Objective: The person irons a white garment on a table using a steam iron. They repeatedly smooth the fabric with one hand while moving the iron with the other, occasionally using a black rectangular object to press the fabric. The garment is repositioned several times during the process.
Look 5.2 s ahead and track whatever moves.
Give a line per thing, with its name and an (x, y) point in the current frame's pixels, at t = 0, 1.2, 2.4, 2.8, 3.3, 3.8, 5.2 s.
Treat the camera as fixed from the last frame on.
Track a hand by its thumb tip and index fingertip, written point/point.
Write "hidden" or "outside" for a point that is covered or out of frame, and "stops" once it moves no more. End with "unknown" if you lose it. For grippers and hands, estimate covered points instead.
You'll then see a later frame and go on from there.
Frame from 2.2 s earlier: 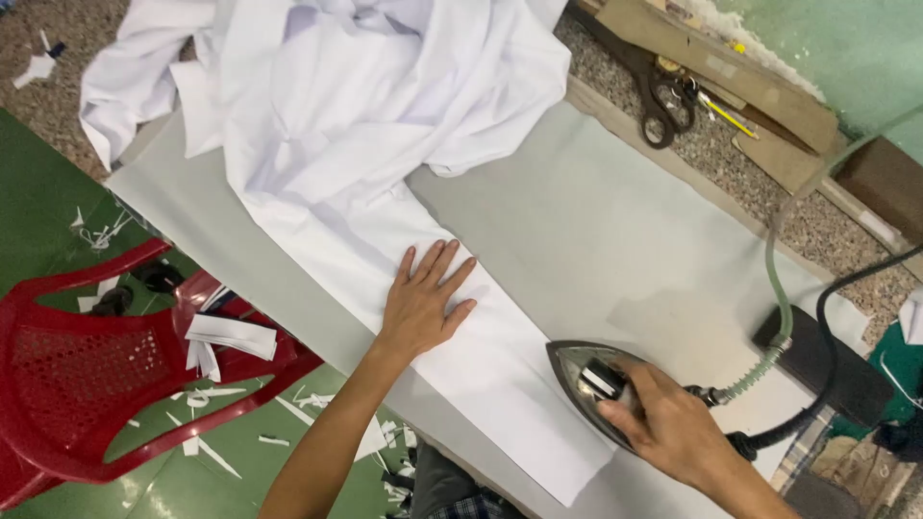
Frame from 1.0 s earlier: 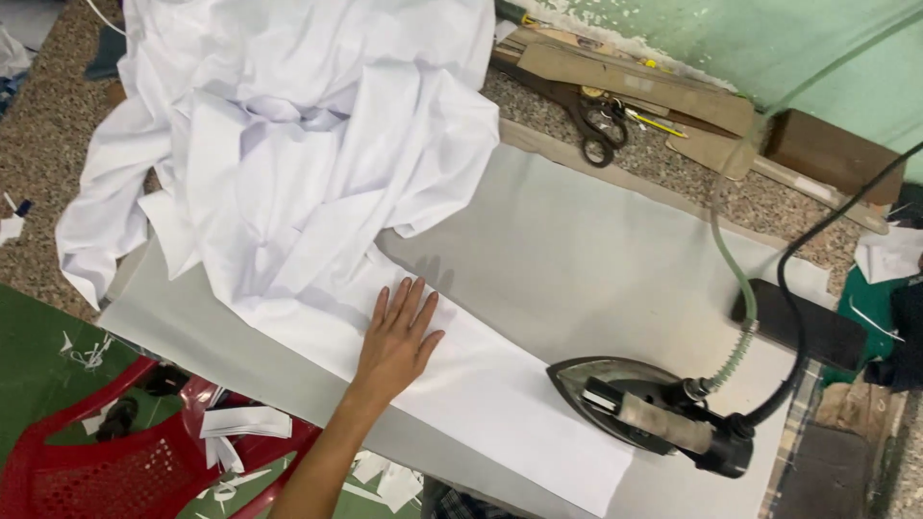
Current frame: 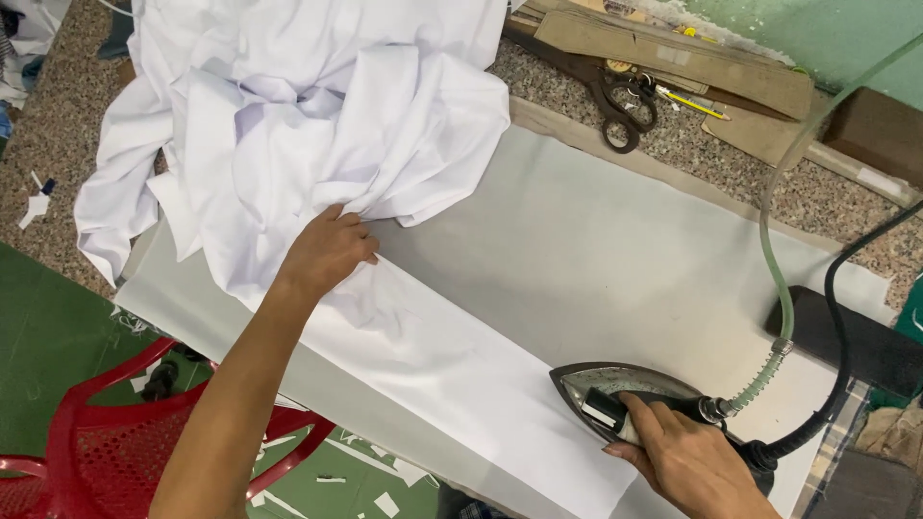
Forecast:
steam iron: (656, 421) (687, 429) (652, 408) (615, 393) (612, 390) (570, 364) (547, 342)
white garment: (317, 195) (327, 224) stops
left hand: (364, 250)/(361, 258) (559, 419)/(548, 372) (529, 395)/(515, 344) (509, 375)/(497, 325) (496, 367)/(483, 317) (463, 337)/(451, 293) (424, 314)/(415, 271)
right hand: (613, 449)/(630, 393) (640, 452)/(651, 404) (609, 443)/(613, 383) (568, 420)/(582, 365) (563, 414)/(576, 363) (523, 383)/(533, 336) (495, 359)/(520, 319)

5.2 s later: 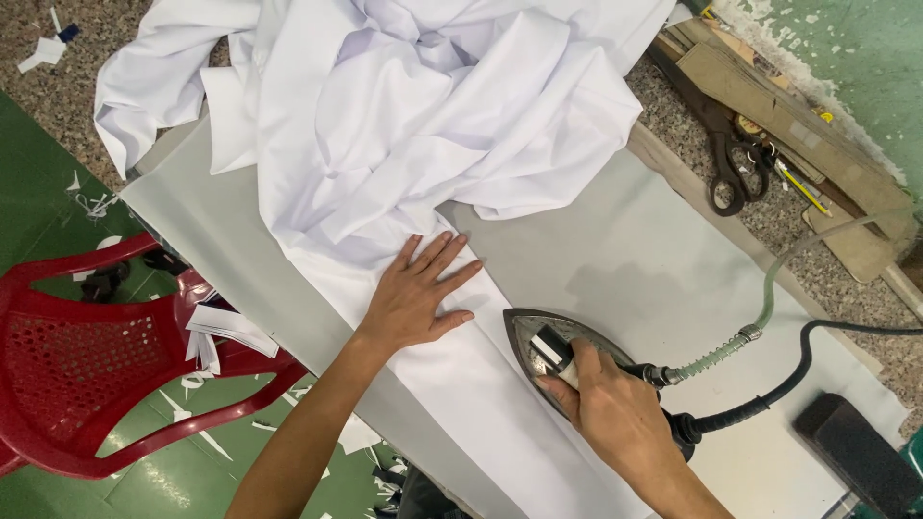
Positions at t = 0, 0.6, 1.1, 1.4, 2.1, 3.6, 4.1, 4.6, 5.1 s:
steam iron: (588, 375) (590, 384) (590, 384) (590, 384) (590, 384) (588, 379) (590, 381) (655, 473) (644, 464)
white garment: (404, 180) (413, 165) (397, 160) (397, 160) (399, 177) stops
left hand: (475, 311)/(481, 263) (474, 311)/(481, 259) (472, 303)/(482, 255) (453, 322)/(452, 279) (333, 281)/(330, 284) (400, 371)/(372, 344) (514, 376)/(520, 331) (541, 401)/(555, 358) (539, 399)/(551, 357)
right hand: (544, 382)/(578, 347) (507, 154)/(507, 138) unknown

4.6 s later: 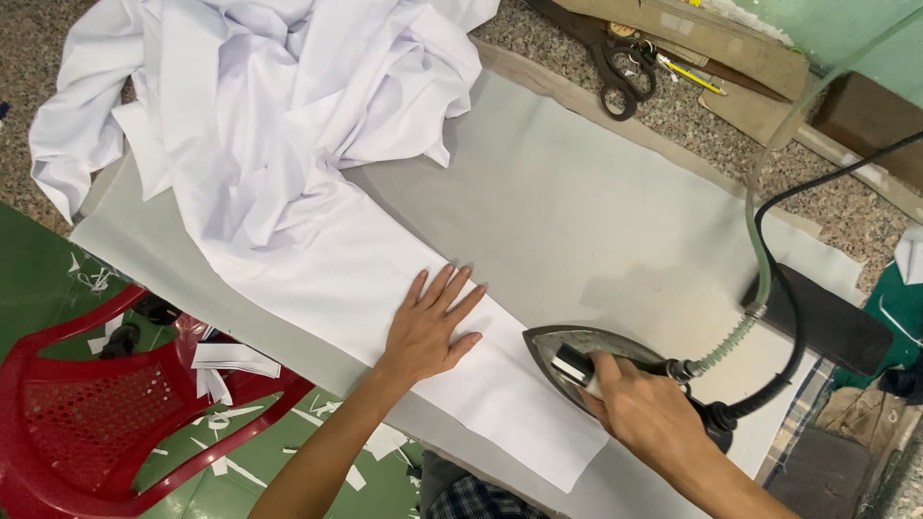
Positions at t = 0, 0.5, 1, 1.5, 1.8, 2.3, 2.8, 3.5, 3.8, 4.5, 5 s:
steam iron: (623, 382) (605, 374) (555, 329) (544, 322) (518, 299) (514, 295) (488, 277) (486, 274) (481, 269) (434, 229) (428, 236)
left hand: (481, 330)/(485, 287) (478, 329)/(481, 287) (435, 290)/(429, 242) (432, 294)/(426, 246) (406, 263)/(397, 216) (399, 266)/(389, 215) (390, 256)/(385, 210) (388, 257)/(380, 209) (390, 262)/(380, 206) (391, 307)/(356, 256) (363, 323)/(312, 289)
right hand: (583, 392)/(600, 363) (568, 380)/(583, 341) (505, 338)/(523, 296) (497, 327)/(514, 286) (466, 304)/(486, 265) (467, 303)/(482, 265) (437, 278)/(460, 240) (440, 278)/(458, 236) (428, 270)/(461, 242) (378, 217)/(415, 208) (375, 214)/(410, 209)

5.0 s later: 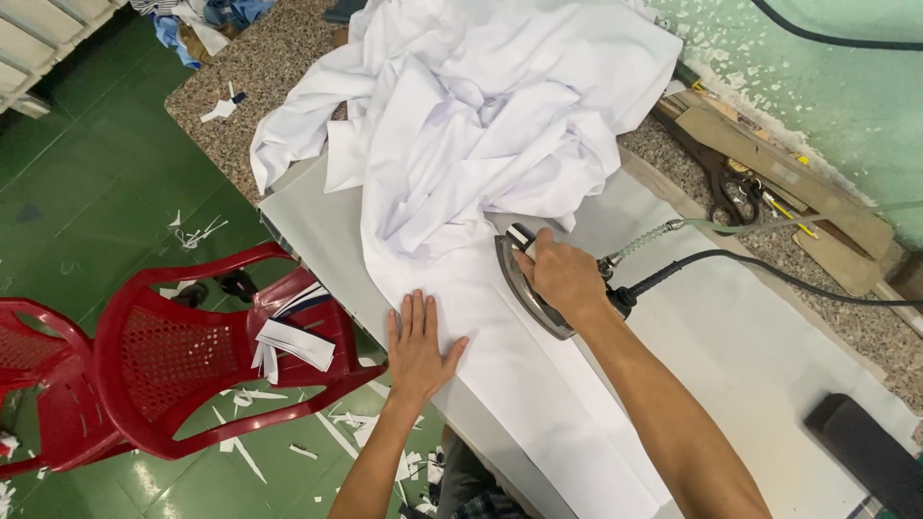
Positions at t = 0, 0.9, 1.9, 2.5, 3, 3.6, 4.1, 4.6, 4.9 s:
steam iron: (554, 283) (550, 281) (560, 287) (560, 287) (560, 287) (558, 282) (559, 282) (602, 369) (638, 417)
black rectangular block: (849, 445) (849, 445) (849, 445) (770, 510) (619, 494) (636, 504) (656, 518) stops
left hand: (467, 338)/(432, 298) (459, 309)/(439, 271) (636, 481)/(627, 429) (646, 490)/(636, 436) outside/(625, 468) outside (589, 472)/(576, 435) (529, 306)/(518, 268) (536, 307)/(531, 271)
right hand: (518, 254)/(545, 257) (509, 250)/(541, 248) outside outside outside/(670, 434) (536, 260)/(552, 256) (530, 262)/(545, 249) (576, 349)/(591, 327) (614, 399)/(624, 366)

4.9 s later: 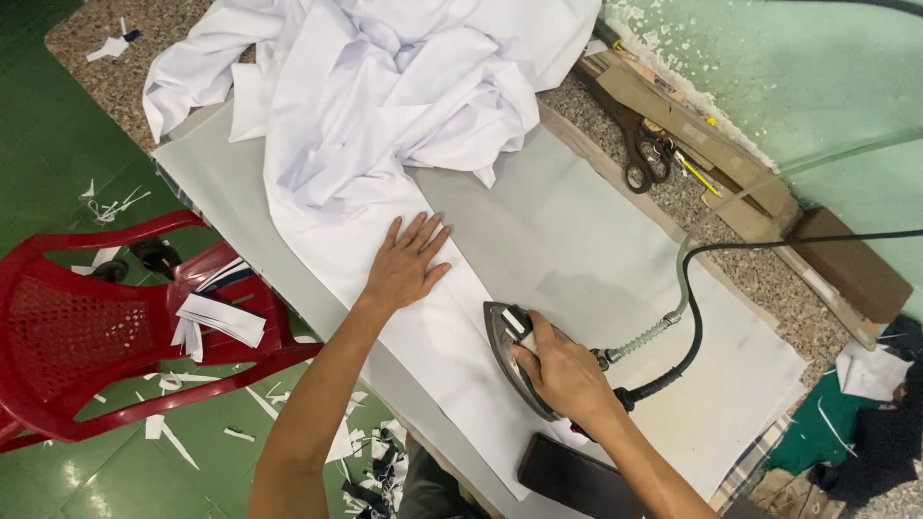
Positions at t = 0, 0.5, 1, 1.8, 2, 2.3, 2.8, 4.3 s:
steam iron: (542, 366) (531, 333) (515, 305) (434, 280) (416, 264) (411, 256) (454, 297) (436, 249)
left hand: (452, 265)/(449, 229) (449, 265)/(447, 226) (426, 280)/(416, 239) (359, 300)/(324, 262) (357, 300)/(320, 262) (358, 299)/(311, 262) (355, 299)/(310, 263) (407, 292)/(356, 265)
right hand: (516, 348)/(531, 318) (498, 323)/(531, 319) (481, 287)/(513, 284) (390, 274)/(421, 262) (370, 254)/(402, 247) (365, 245)/(396, 237) (413, 284)/(438, 264) (390, 238)/(416, 234)

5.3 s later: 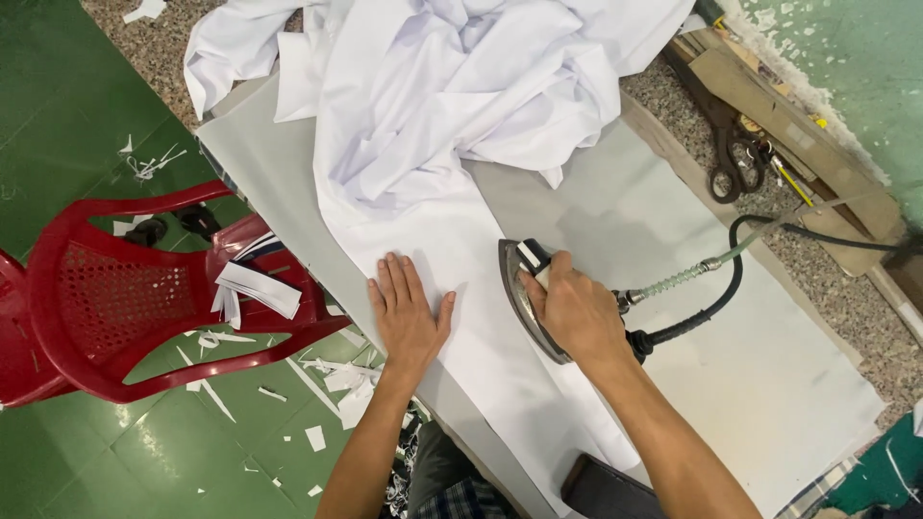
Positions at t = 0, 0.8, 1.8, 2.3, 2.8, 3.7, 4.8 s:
steam iron: (560, 303) (565, 307) (539, 243) (532, 231) (535, 238) (500, 304) (474, 244)
left hand: (453, 292)/(405, 258) (476, 234)/(480, 190) (472, 241)/(476, 189) (464, 253)/(457, 200) (438, 305)/(399, 259) (423, 305)/(384, 263) (464, 309)/(398, 277)
right hand: (524, 277)/(555, 286) (534, 293)/(559, 283) (506, 231)/(539, 231) (503, 211)/(532, 213) (498, 204)/(528, 210) (460, 309)/(471, 275) (431, 253)/(452, 234)

